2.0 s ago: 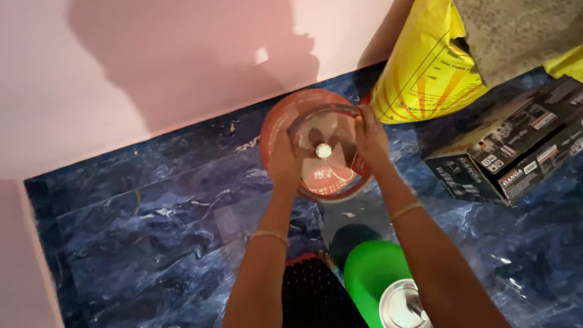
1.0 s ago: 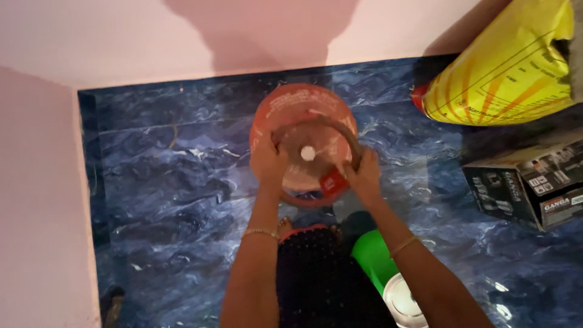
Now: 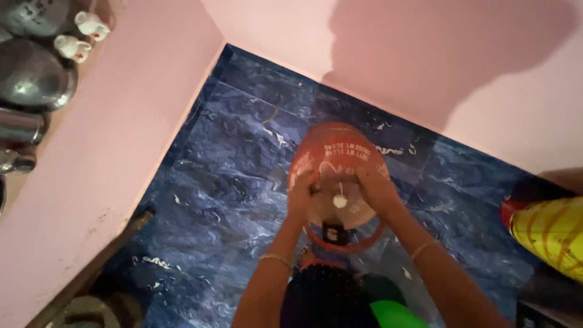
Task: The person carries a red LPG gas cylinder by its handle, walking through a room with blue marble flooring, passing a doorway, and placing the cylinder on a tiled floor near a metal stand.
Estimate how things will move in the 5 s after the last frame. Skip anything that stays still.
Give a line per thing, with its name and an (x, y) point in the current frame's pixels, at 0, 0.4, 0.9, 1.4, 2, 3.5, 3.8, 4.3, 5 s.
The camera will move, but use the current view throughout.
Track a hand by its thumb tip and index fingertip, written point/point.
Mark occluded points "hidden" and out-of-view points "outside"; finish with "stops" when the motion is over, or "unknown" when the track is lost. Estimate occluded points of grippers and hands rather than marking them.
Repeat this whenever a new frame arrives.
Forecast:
red LPG gas cylinder: (339, 182) (325, 185) (302, 190) (288, 193) (255, 224) (213, 275) (205, 287) (196, 283) (189, 314)
left hand: (318, 194)/(313, 177) (314, 218)/(304, 198) (284, 218)/(283, 211) (286, 226)/(284, 224) (249, 231)/(227, 230) (204, 295)/(180, 305) (189, 300)/(183, 313) (178, 309)/(170, 323) outside
right hand: (360, 182)/(358, 177) (327, 195)/(324, 184) (324, 196)/(322, 175) (303, 168)/(297, 157) (248, 221)/(241, 219) (203, 280)/(188, 288) (199, 280)/(185, 272) (194, 255)/(193, 256) (208, 291)/(213, 284)

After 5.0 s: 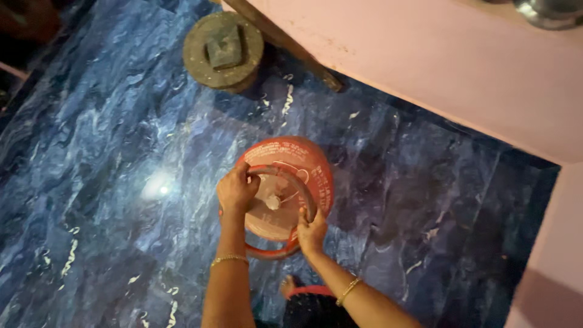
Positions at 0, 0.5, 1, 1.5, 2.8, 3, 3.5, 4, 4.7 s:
red LPG gas cylinder: (280, 191) (242, 182) (218, 186) (194, 187) (171, 143) (175, 137) (165, 134) (161, 127) (153, 131)
left hand: (253, 175)/(248, 172) (205, 180)/(198, 182) (186, 215)/(182, 220) (175, 196)/(166, 188) (160, 155)/(136, 163) (167, 152)/(144, 151) (130, 135)/(124, 126) (130, 117)/(127, 106) (125, 124)/(124, 108)
right hand: (301, 208)/(307, 210) (262, 174)/(266, 167) (214, 177)/(218, 165) (183, 176)/(168, 161) (171, 103)/(173, 94) (183, 96)/(188, 87) (205, 111)/(215, 108) (198, 122)/(207, 125) (200, 126)/(206, 139)

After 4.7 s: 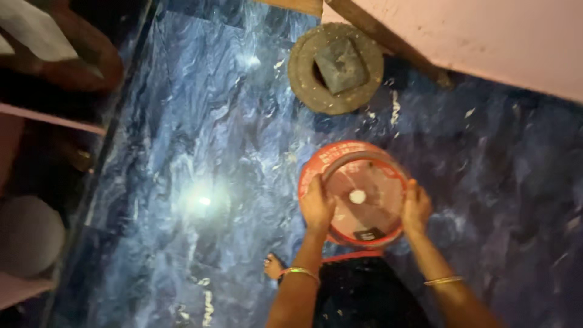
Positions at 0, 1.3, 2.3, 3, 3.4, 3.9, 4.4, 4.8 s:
red LPG gas cylinder: (354, 192) (267, 204) (227, 170) (215, 142) (227, 124) (213, 87) (202, 63) (197, 52)
left hand: (326, 191)/(320, 173) (250, 194)/(241, 179) (205, 175)/(212, 167) (203, 163)/(192, 137) (219, 161)/(213, 143) (194, 101)/(189, 84) (192, 82)/(179, 70) (179, 74)/(171, 69)
right hand: (411, 180)/(406, 188) (262, 236)/(285, 230) (236, 185)/(247, 166) (250, 150)/(249, 136) (259, 146)/(259, 136) (229, 78)/(227, 64) (223, 31)/(232, 27) (198, 19)/(201, 10)

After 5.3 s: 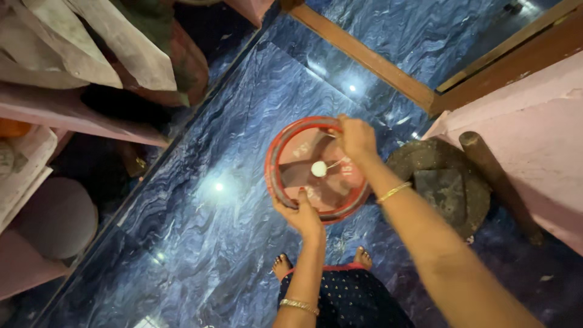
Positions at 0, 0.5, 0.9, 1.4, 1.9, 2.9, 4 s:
red LPG gas cylinder: (319, 169) (329, 152) (332, 127) (331, 101) (324, 64) (331, 64) (383, 64)
left hand: (302, 194)/(276, 194) (300, 168)/(280, 160) (298, 125)/(286, 109) (301, 81)/(297, 60) (300, 29)/(296, 15) (298, 72)/(299, 80) (427, 51)/(426, 53)
right hand: (329, 130)/(339, 126) (352, 115)/(361, 111) (370, 104)/(381, 105) (376, 100)/(388, 98) (359, 78)/(373, 79) (360, 31)/(370, 31) (420, 129)/(417, 135)

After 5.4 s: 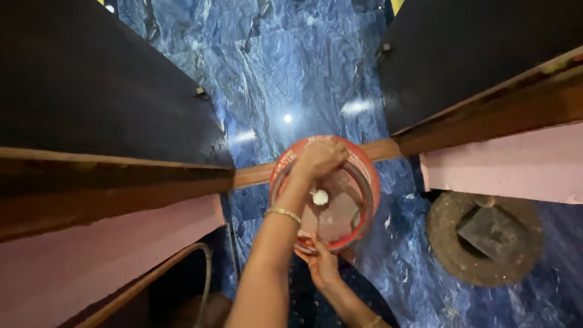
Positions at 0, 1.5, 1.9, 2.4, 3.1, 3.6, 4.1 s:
red LPG gas cylinder: (324, 193) (275, 116) (285, 113) (282, 111) (281, 107) (288, 75) (292, 50)
left hand: (340, 161)/(340, 158) (238, 115)/(231, 122) (253, 117)/(243, 118) (250, 119)/(240, 123) (258, 118)/(260, 125) (268, 84)/(265, 93) (291, 14)/(275, 18)
right hand: (316, 237)/(311, 243) (292, 86)/(299, 85) (306, 90)/(311, 87) (304, 87)/(301, 64) (268, 76)/(275, 68) (288, 33)/(298, 29) (339, 21)/(349, 27)

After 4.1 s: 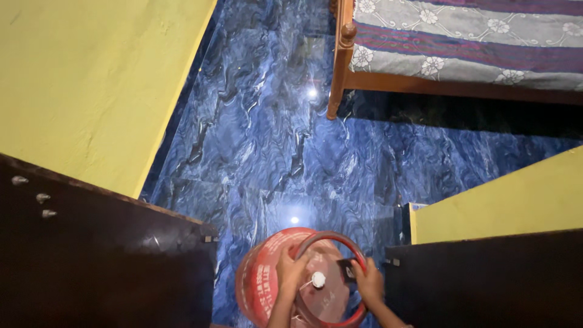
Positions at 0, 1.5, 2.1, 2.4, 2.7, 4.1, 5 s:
red LPG gas cylinder: (299, 278) (285, 251) (268, 232) (259, 218) (250, 208) (259, 191) (279, 144)
left hand: (307, 255)/(292, 245) (280, 241)/(270, 222) (253, 202)/(254, 198) (232, 197)/(231, 188) (219, 204)/(211, 204) (244, 213)/(247, 218) (283, 123)/(284, 127)
right hand: (352, 260)/(361, 265) (315, 282)/(327, 275) (287, 262)/(295, 255) (280, 229)/(287, 219) (272, 194)/(273, 181) (258, 165)/(266, 159) (312, 119)/(320, 121)

